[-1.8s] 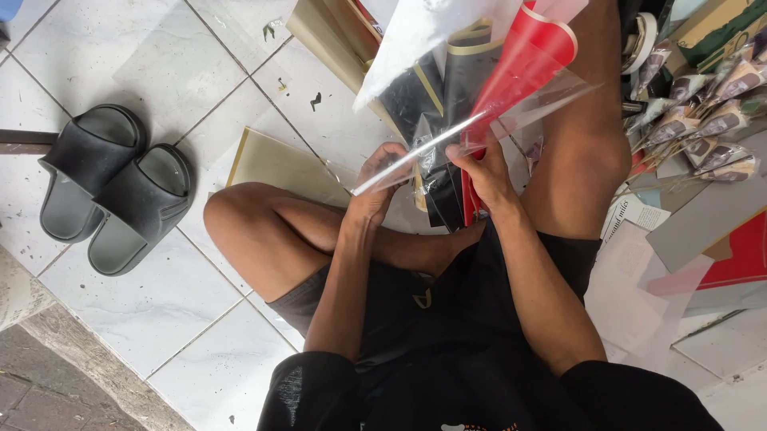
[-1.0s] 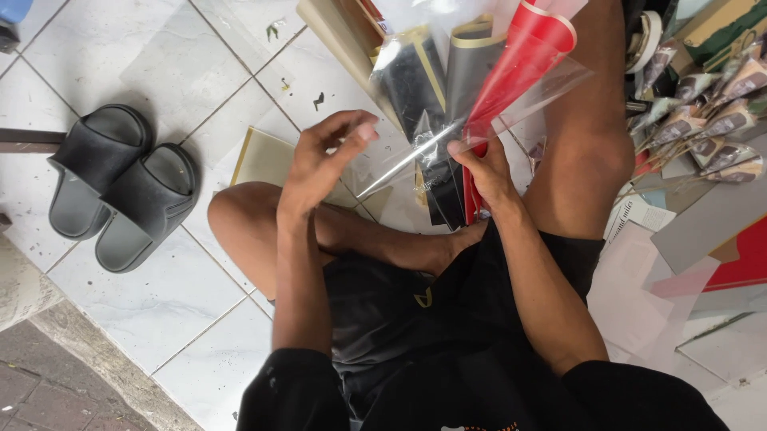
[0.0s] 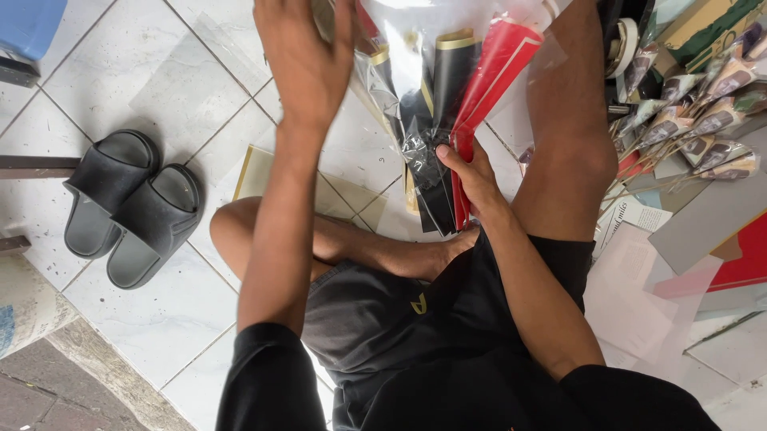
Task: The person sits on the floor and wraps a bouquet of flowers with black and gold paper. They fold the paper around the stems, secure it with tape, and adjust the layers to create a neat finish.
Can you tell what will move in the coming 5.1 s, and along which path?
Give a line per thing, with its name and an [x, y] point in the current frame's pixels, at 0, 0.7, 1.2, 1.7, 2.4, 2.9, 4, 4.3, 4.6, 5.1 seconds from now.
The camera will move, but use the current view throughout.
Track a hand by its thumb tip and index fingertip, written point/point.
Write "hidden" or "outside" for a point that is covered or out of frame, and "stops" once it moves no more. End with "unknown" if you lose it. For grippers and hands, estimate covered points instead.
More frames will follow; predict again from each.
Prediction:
bouquet wrapped in red, black and gold paper with cellophane: [434, 86] [411, 87] [415, 90] [407, 89] [399, 97] [408, 101] stops
black paper strip with gold border: hidden hidden hidden hidden hidden hidden [433, 276] [434, 269] [433, 273] [423, 247]
cream paper sheet with gold border: [270, 182] [270, 182] [270, 182] [270, 182] [270, 182] [270, 182] [305, 187] [296, 179] [263, 160] [287, 161]
right hand: [439, 147]/[446, 147] [428, 150]/[436, 134] [428, 153]/[433, 142] [419, 151]/[435, 149] [429, 140]/[427, 146] [452, 139]/[462, 131] [427, 262]/[434, 258] [429, 256]/[434, 248] [427, 259]/[433, 251] [427, 226]/[427, 219]

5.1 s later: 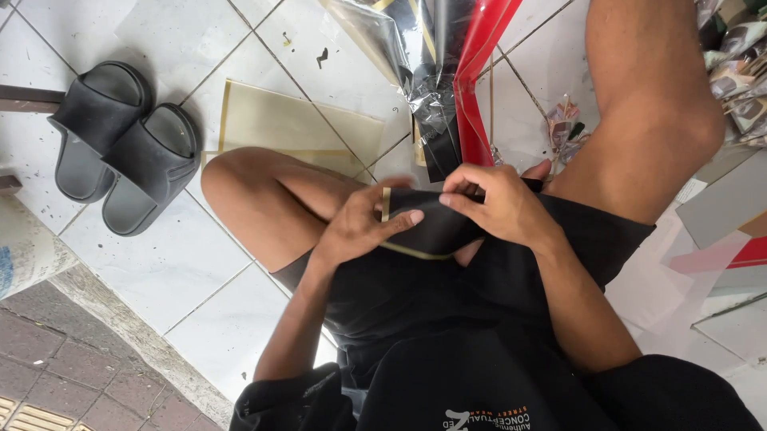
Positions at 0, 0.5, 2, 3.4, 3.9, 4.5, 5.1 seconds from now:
bouquet wrapped in red, black and gold paper with cellophane: [434, 54] [434, 54] [434, 54] [434, 54] [428, 64] [427, 69] [426, 63]
black paper strip with gold border: [437, 223] [415, 167] [443, 133] [464, 124] [452, 124] [452, 129] [441, 132]
left hand: [420, 209]/[404, 183] [334, 136]/[347, 150] [322, 130]/[322, 157] [437, 132]/[404, 131] [447, 129]/[403, 124] [450, 131]/[404, 125] [453, 129]/[403, 121]
right hand: [442, 200]/[442, 193] [485, 154]/[488, 150] [545, 77]/[576, 34] [488, 98]/[499, 90] [458, 114]/[472, 99] [447, 109]/[459, 101] [453, 110]/[462, 103]

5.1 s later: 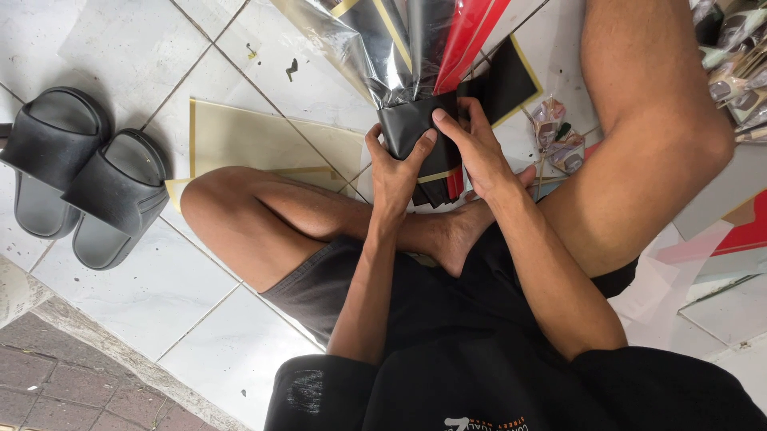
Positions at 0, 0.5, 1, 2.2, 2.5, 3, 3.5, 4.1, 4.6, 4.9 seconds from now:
black paper strip with gold border: [425, 134] [423, 139] [418, 145] [425, 144] [426, 144] [435, 145] [416, 206] [428, 192] [428, 219] [315, 256]
left hand: [438, 133]/[384, 123] [441, 130]/[404, 125] [430, 136]/[388, 126] [424, 133]/[382, 122] [404, 143]/[407, 132] [410, 135]/[370, 129] [402, 226]/[394, 216] [382, 223]/[373, 184] [373, 274]/[385, 218] [271, 279]/[273, 250]
right hand: [436, 112]/[445, 101] [429, 105]/[425, 110] [427, 115]/[420, 114] [473, 96]/[459, 98] [485, 87]/[433, 97] [483, 97]/[475, 105] [430, 219]/[438, 167] [434, 236]/[434, 225] [448, 250]/[439, 238] [407, 275]/[388, 250]

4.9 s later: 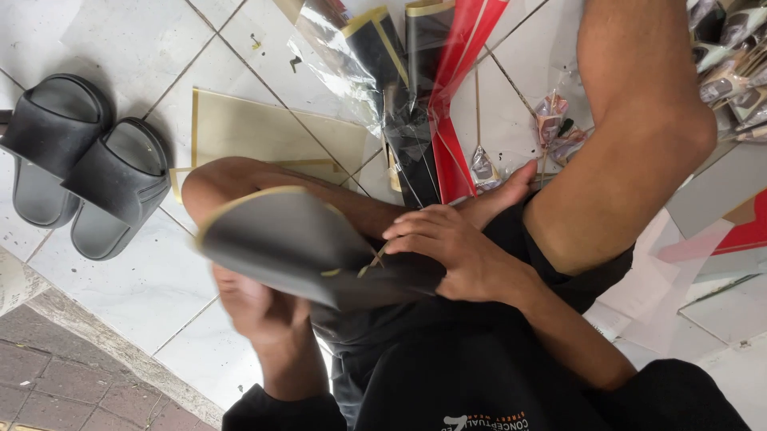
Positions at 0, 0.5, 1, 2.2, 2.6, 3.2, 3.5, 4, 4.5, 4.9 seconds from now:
black paper strip with gold border: [318, 254] [339, 222] [392, 250] hidden hidden [473, 148] [460, 147] [459, 147] [460, 147] [452, 150]
left hand: [274, 276]/[276, 247] [159, 201]/[158, 182] [431, 368]/[441, 342] [376, 157]/[356, 144] [380, 147]/[381, 145] [385, 143]/[375, 149] [384, 145]/[380, 145] [399, 145]/[384, 142] stops
right hand: [409, 274]/[391, 249] [477, 244]/[475, 225] [462, 353]/[449, 338] unknown

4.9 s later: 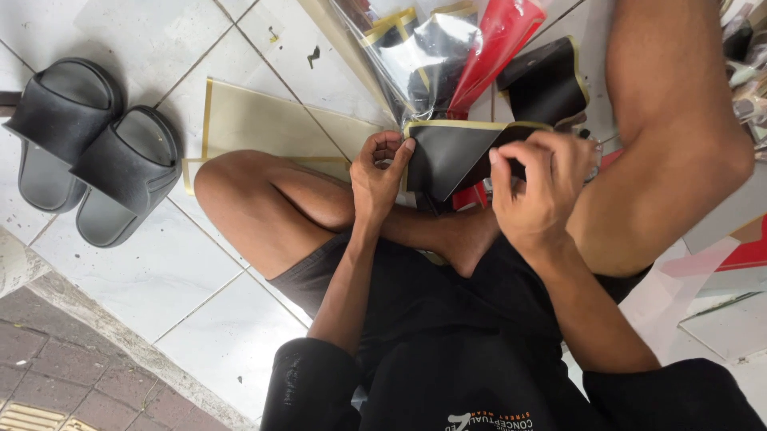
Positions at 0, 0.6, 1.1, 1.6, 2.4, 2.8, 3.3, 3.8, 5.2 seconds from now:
bouquet wrapped in red, black and gold paper with cellophane: [431, 74] [431, 74] [433, 76] [440, 75] [457, 76] [473, 67] [451, 67] [444, 70] [416, 60]
black paper strip with gold border: [470, 150] [453, 148] [449, 153] [448, 159] [467, 168] [479, 168] [446, 151] [412, 150] [441, 134]
left hand: [412, 142]/[398, 139] [410, 143]/[397, 140] [410, 142]/[390, 136] [417, 147]/[398, 136] [420, 141]/[446, 165] [403, 143]/[394, 143] [378, 169]/[339, 163] [395, 177]/[373, 162] [392, 126]/[388, 111]
right hand: [484, 150]/[496, 149] [461, 137]/[474, 119] [438, 132]/[449, 120] [437, 129]/[447, 125] [453, 140]/[464, 125] [465, 133]/[475, 126] [446, 125]/[472, 109] [432, 122]/[469, 102] [462, 121]/[463, 128]

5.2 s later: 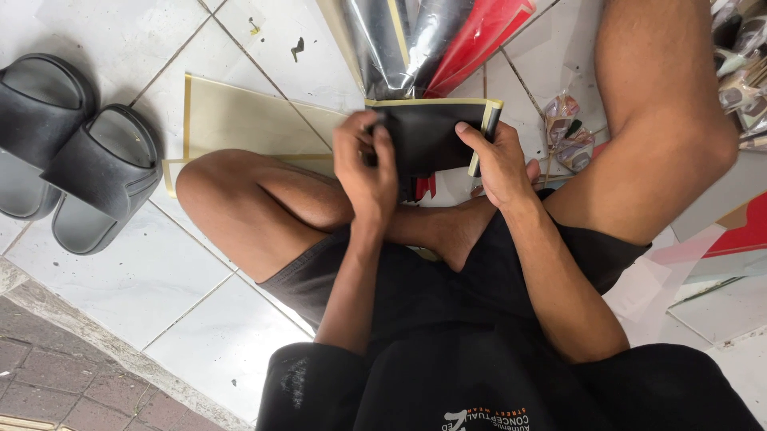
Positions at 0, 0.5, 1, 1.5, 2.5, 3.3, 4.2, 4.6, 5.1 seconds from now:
bouquet wrapped in red, black and gold paper with cellophane: [410, 60] [410, 60] [410, 60] [410, 60] [396, 69] [398, 70] [409, 76] [417, 83] [423, 82]
black paper strip with gold border: [429, 136] [421, 142] [415, 138] [415, 137] [416, 140] [400, 136] [407, 137] [417, 144] [424, 153]
left hand: [380, 128]/[375, 114] [342, 88]/[345, 92] [340, 87]/[343, 91] [376, 156]/[347, 135] [383, 176]/[377, 160] [414, 147]/[366, 118] [428, 156]/[368, 121] [440, 165]/[382, 126] [381, 137]/[379, 130]
right hand: [451, 123]/[452, 130] [460, 132]/[460, 130] [453, 118]/[455, 119] [451, 119]/[452, 116] [454, 129]/[456, 132] [446, 132]/[463, 115] [414, 135]/[425, 124] [407, 137]/[413, 131] [422, 141]/[428, 137]

